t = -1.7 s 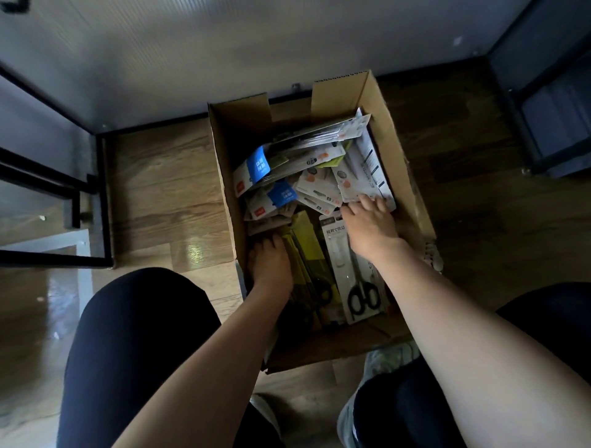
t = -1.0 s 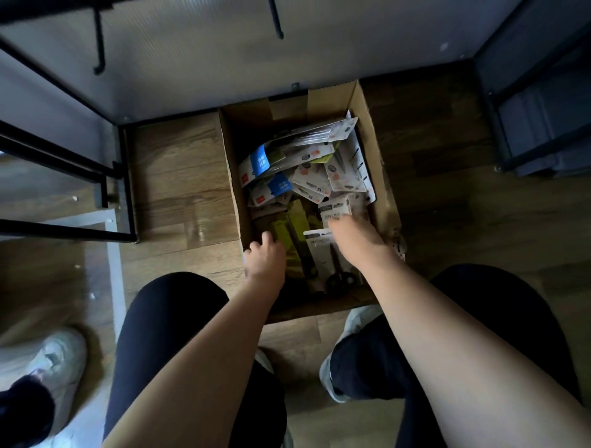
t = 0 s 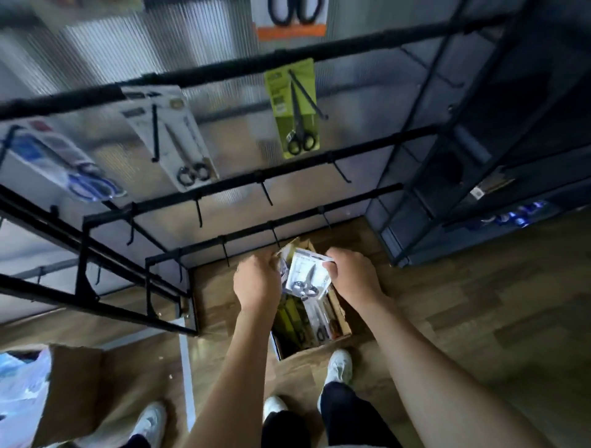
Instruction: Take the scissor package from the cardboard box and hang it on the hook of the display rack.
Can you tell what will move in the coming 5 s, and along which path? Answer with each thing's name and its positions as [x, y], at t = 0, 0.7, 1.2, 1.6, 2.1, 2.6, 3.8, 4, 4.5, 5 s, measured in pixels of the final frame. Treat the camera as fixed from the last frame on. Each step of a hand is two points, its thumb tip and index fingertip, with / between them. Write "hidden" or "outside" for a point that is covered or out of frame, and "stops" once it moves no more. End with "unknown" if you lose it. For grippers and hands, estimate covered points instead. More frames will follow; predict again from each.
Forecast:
green scissors package: [286, 260] [281, 224] [330, 178] [323, 173] [307, 147] [295, 119] stops
white scissors package: [307, 274] [326, 219] [347, 180] [343, 174] [347, 169] [353, 169] [216, 236] [201, 225] [207, 219] [203, 199]
left hand: [271, 257]/[273, 257] [257, 188]/[259, 200] [313, 129]/[320, 145] [312, 120]/[317, 137] [299, 102]/[298, 112] [284, 84]/[277, 94] [152, 233]/[133, 225] [147, 230]/[125, 223] [166, 228]/[155, 222] [165, 229]/[154, 226]
right hand: [326, 259]/[329, 261] [352, 205]/[355, 199] [383, 141]/[385, 142] [377, 129]/[376, 133] [373, 125]/[377, 131] [379, 120]/[378, 123] [198, 182]/[193, 185] [173, 174]/[170, 174] [167, 157]/[165, 161] [167, 142]/[169, 147]

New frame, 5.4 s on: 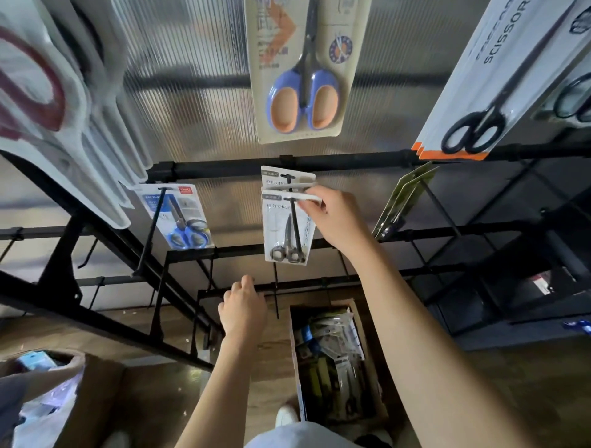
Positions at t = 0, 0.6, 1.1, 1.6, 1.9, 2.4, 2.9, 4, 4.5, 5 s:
green scissors package: hidden hidden hidden [323, 388] [317, 386] [316, 386] [321, 377] [349, 393] [354, 349] [405, 293]
green scissors package: hidden hidden hidden [331, 379] [324, 372] [321, 375] [327, 393] [392, 429] [425, 418] [517, 336]
left hand: [258, 290]/[249, 278] [339, 345]/[333, 328] [350, 388]/[352, 369] [317, 378]/[317, 371] [313, 376]/[314, 367] [311, 370]/[310, 363] [315, 385]/[316, 381] [346, 364]/[343, 344] [361, 314]/[361, 304] [414, 255]/[408, 255]
right hand: [300, 200]/[297, 197] [385, 335]/[392, 321] [390, 394]/[396, 376] [337, 374]/[339, 367] [329, 380]/[328, 375] [325, 371]/[322, 356] [338, 388]/[335, 387] [389, 376]/[393, 374] [432, 337]/[434, 342] [481, 271]/[483, 263]

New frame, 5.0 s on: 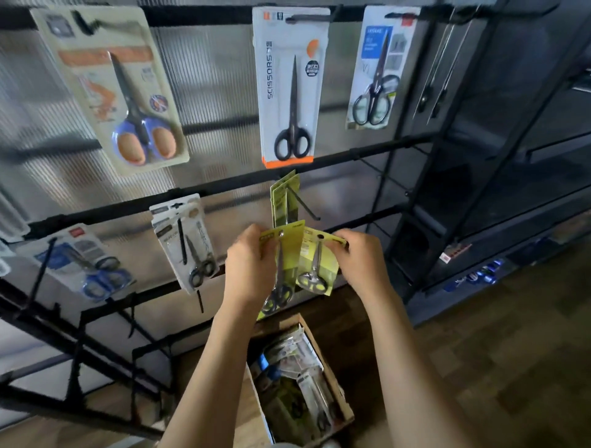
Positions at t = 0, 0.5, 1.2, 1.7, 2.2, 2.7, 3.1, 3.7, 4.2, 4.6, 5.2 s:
green scissors package: [280, 271] [288, 259] [284, 257] [314, 257] [315, 251] [299, 224] [297, 228] stops
green scissors package: [317, 262] [335, 233] [312, 203] [331, 184] [331, 184] [331, 184] [331, 184] hidden hidden hidden hidden
left hand: [269, 236]/[267, 238] [275, 226]/[274, 231] [270, 228]/[269, 229] [304, 229]/[303, 230] [303, 221]/[301, 219] [290, 207]/[283, 203] [289, 288]/[273, 278] [290, 397]/[280, 385] [289, 406]/[285, 398] [302, 394]/[297, 393] [305, 384]/[297, 376]
right hand: [327, 238]/[332, 233] [323, 217]/[321, 219] [297, 193]/[297, 197] [321, 210]/[319, 204] [331, 232]/[331, 225] [338, 245]/[338, 237] [339, 284]/[340, 279] [335, 400]/[337, 381] [330, 389]/[329, 373] [329, 392]/[328, 376] [327, 379]/[324, 368]

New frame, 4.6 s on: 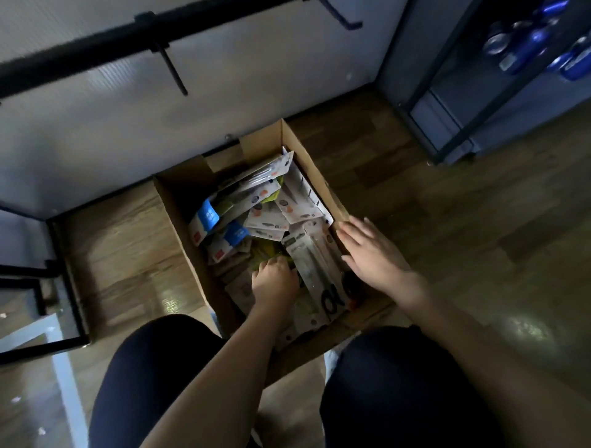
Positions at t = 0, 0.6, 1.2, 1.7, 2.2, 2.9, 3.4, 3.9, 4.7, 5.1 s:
white scissors package: [316, 277] [316, 277] [312, 274] [312, 273] [309, 267] hidden hidden hidden hidden hidden
left hand: [293, 266]/[283, 263] [299, 247]/[283, 235] [291, 247]/[287, 244] [288, 255]/[283, 251] [297, 256]/[291, 250] unknown
right hand: [347, 259]/[344, 232] [341, 238]/[334, 219] [313, 224]/[302, 213] [323, 232]/[303, 217] [328, 225]/[321, 224] unknown

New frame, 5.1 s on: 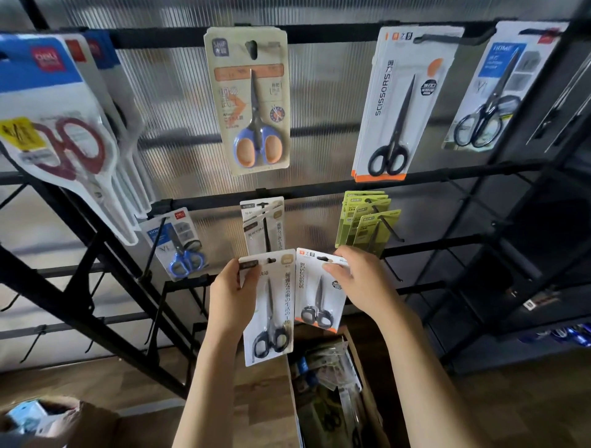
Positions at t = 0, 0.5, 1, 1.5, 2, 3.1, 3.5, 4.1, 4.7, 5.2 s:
white scissors package: [269, 307] [270, 284] [269, 253] [264, 249] stops
white and orange scissors package: [320, 290] [326, 287] [334, 249] [400, 151] [406, 140] [378, 129] [379, 139] stops
left hand: [255, 264]/[258, 268] [251, 246]/[252, 246] [249, 234]/[245, 225] [294, 190]/[297, 183] [333, 187]/[336, 182] [350, 193]/[351, 185] [397, 276]/[394, 266] [349, 421]/[347, 406] [340, 410]/[339, 403] [345, 402]/[340, 382]
right hand: [326, 259]/[333, 259] [332, 256]/[338, 257] [355, 215]/[354, 211] [479, 52]/[482, 30] [511, 30]/[487, 18] [465, 53]/[488, 12] [463, 207]/[481, 187] [385, 412]/[389, 395] [361, 396]/[356, 380] [359, 387]/[350, 376]

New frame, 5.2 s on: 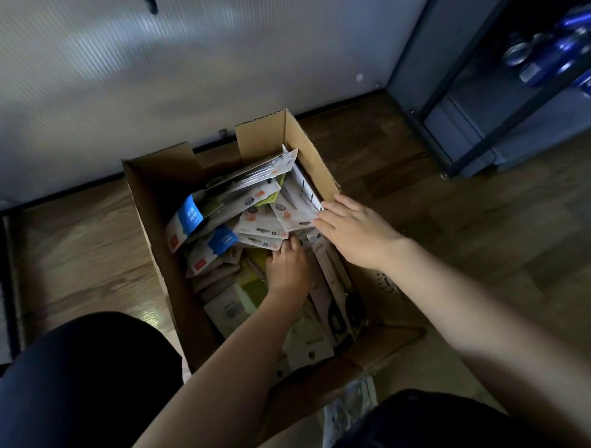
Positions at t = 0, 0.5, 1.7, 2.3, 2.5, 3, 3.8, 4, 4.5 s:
white scissors package: [323, 296] [318, 300] [306, 296] hidden hidden hidden hidden hidden hidden
left hand: [304, 266]/[289, 232] [292, 266]/[288, 242] [276, 270]/[277, 271] unknown
right hand: [333, 227]/[309, 210] [319, 235]/[304, 224] [353, 230]/[339, 230] unknown

